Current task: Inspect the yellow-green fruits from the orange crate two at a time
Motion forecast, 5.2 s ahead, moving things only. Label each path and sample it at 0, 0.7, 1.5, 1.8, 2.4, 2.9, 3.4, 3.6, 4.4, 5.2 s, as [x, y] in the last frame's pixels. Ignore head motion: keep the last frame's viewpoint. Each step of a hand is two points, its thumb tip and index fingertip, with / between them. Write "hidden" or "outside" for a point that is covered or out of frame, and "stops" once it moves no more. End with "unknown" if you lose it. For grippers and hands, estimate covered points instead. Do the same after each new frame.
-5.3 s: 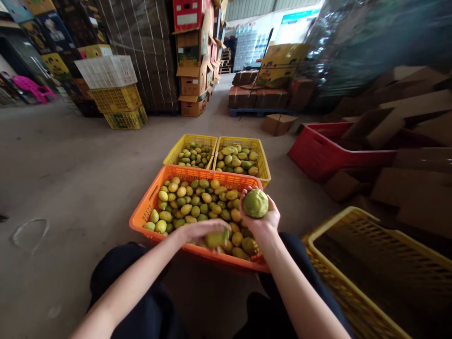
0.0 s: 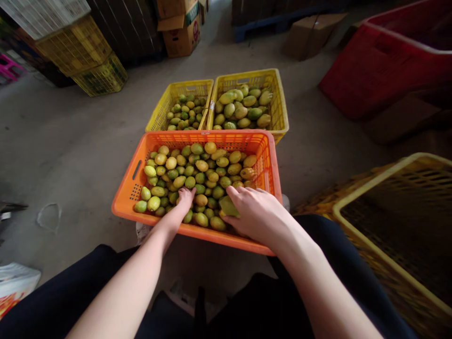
bumpy yellow-green fruit: hidden [193, 178] [146, 199] [146, 204] [146, 217] [145, 223] [163, 218] [163, 216] [181, 186] [179, 181]
smooth yellow-green fruit: [229, 206] [229, 197] [178, 190] [158, 205] [184, 221] [184, 223] [195, 216] [194, 216] [211, 186] [209, 185]
left hand: [195, 191]/[199, 191] [186, 170]/[197, 178] [133, 178]/[150, 183] unknown
right hand: [227, 213]/[229, 197] [224, 206]/[228, 191] [179, 185]/[177, 182] [144, 221]/[156, 190] [158, 238]/[168, 197] [157, 245]/[172, 194] [219, 182]/[193, 172] [219, 182]/[194, 169] [214, 175]/[205, 172] [214, 175]/[206, 171]

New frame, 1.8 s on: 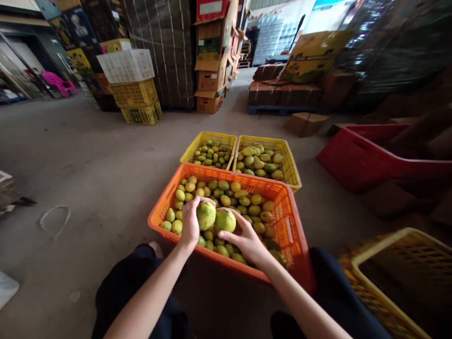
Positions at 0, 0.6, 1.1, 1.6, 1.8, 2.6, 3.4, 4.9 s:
bumpy yellow-green fruit: [215, 219] [234, 226] [239, 229] [240, 231] [240, 229] [228, 212] [231, 208] [237, 210]
smooth yellow-green fruit: [225, 221] [258, 236] [264, 235] [262, 235] [262, 234] [259, 217] [258, 216] [260, 212]
right hand: [219, 231]/[218, 210] [236, 246]/[239, 216] [244, 247]/[248, 214] [286, 212]/[260, 202] [288, 212]/[262, 200] [262, 209]/[256, 205] [262, 209]/[256, 205] [251, 223]/[269, 189]

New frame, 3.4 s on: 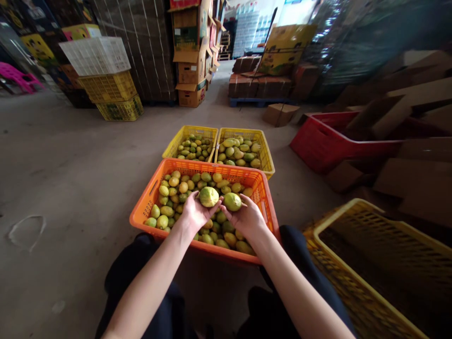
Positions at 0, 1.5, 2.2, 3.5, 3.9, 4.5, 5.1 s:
bumpy yellow-green fruit: [208, 197] [209, 197] [208, 196] hidden [206, 215] [216, 197] [221, 210]
smooth yellow-green fruit: [232, 202] [231, 197] [230, 197] [206, 208] [196, 196] [201, 208] [204, 215]
left hand: [201, 191]/[212, 188] [212, 207]/[213, 174] [216, 206]/[205, 170] [197, 192]/[209, 192] [187, 184]/[197, 184] [199, 194]/[207, 189] [193, 189]/[204, 189]
right hand: [236, 194]/[231, 191] [224, 208]/[237, 175] [220, 205]/[238, 173] [196, 221]/[201, 195] [197, 223]/[201, 200] [202, 212]/[214, 186] [234, 197]/[224, 196]

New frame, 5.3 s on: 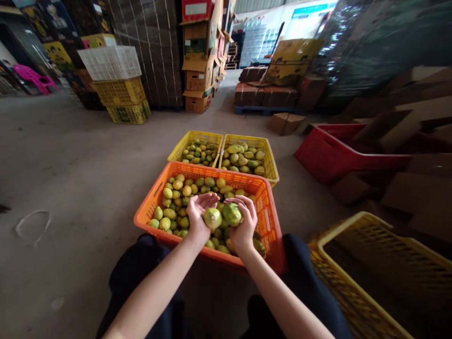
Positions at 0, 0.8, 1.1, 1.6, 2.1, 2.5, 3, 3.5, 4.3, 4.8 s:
bumpy yellow-green fruit: [232, 214] [241, 212] [239, 209] [237, 209] [229, 204] [237, 208] [238, 210] stops
smooth yellow-green fruit: [213, 218] [219, 214] [218, 211] [217, 210] [206, 200] [207, 201] [205, 199] [208, 202] [206, 201] [203, 202]
left hand: [198, 195]/[209, 194] [207, 189]/[220, 186] [205, 188]/[218, 184] [203, 187]/[215, 184] [201, 187]/[205, 191] [205, 192]/[210, 189] [201, 189]/[204, 189] [204, 193]/[207, 191] [202, 190]/[206, 192] [197, 190]/[201, 193]
right hand: [238, 203]/[236, 199] [260, 199]/[251, 189] [258, 198]/[249, 188] [255, 198]/[247, 189] [225, 199]/[229, 195] [242, 194]/[235, 197] [240, 195]/[237, 198] [239, 201]/[237, 201] [240, 206]/[238, 203] [239, 206]/[237, 203]

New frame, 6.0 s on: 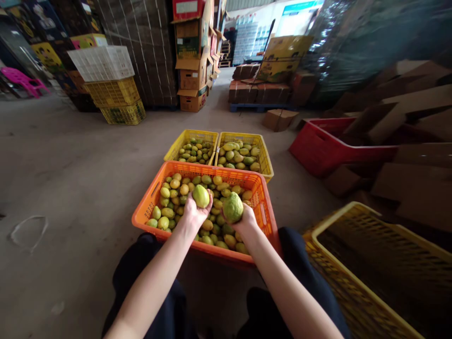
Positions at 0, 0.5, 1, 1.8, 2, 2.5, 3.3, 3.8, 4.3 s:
bumpy yellow-green fruit: [232, 207] [241, 205] [239, 204] [231, 205] [231, 206] [231, 199] [225, 200] [226, 203] [229, 203]
smooth yellow-green fruit: [201, 196] [205, 197] [196, 200] [183, 202] [183, 204] [189, 198] [198, 198] [197, 201] [198, 203]
left hand: [195, 189]/[200, 188] [200, 192]/[207, 188] [190, 194]/[193, 191] [179, 193]/[183, 192] [179, 198]/[185, 193] [185, 190]/[195, 192] [209, 208]/[203, 195] [202, 211]/[202, 194] [203, 216]/[203, 198]
right hand: [237, 202]/[235, 197] [244, 201]/[240, 196] [242, 201]/[237, 194] [236, 200]/[233, 193] [235, 200]/[231, 192] [237, 194]/[229, 193] [222, 195]/[219, 196] [218, 209]/[223, 194] [220, 209]/[227, 194]

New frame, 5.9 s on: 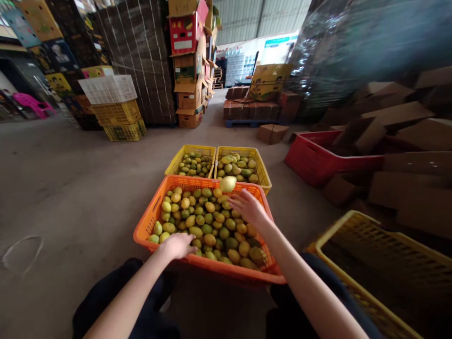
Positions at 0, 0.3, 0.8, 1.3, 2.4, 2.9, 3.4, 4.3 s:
large oval yellow-green fruit: hidden hidden hidden hidden [242, 216] [264, 219] [254, 214] [229, 223]
small yellow fruit: hidden hidden hidden hidden hidden [220, 220] [220, 205] [211, 220]
left hand: [196, 249]/[195, 241] [193, 253]/[191, 246] [197, 246]/[194, 239] [203, 225]/[204, 218] [213, 206]/[214, 206] [226, 229]/[224, 219] [220, 200]/[224, 205] [203, 206]/[216, 207]
right hand: [237, 199]/[238, 200] [239, 199]/[236, 200] [243, 207]/[242, 203] [261, 213]/[261, 208] [244, 207]/[237, 207] [267, 209]/[263, 210] [257, 204]/[252, 207] [234, 210]/[229, 213]

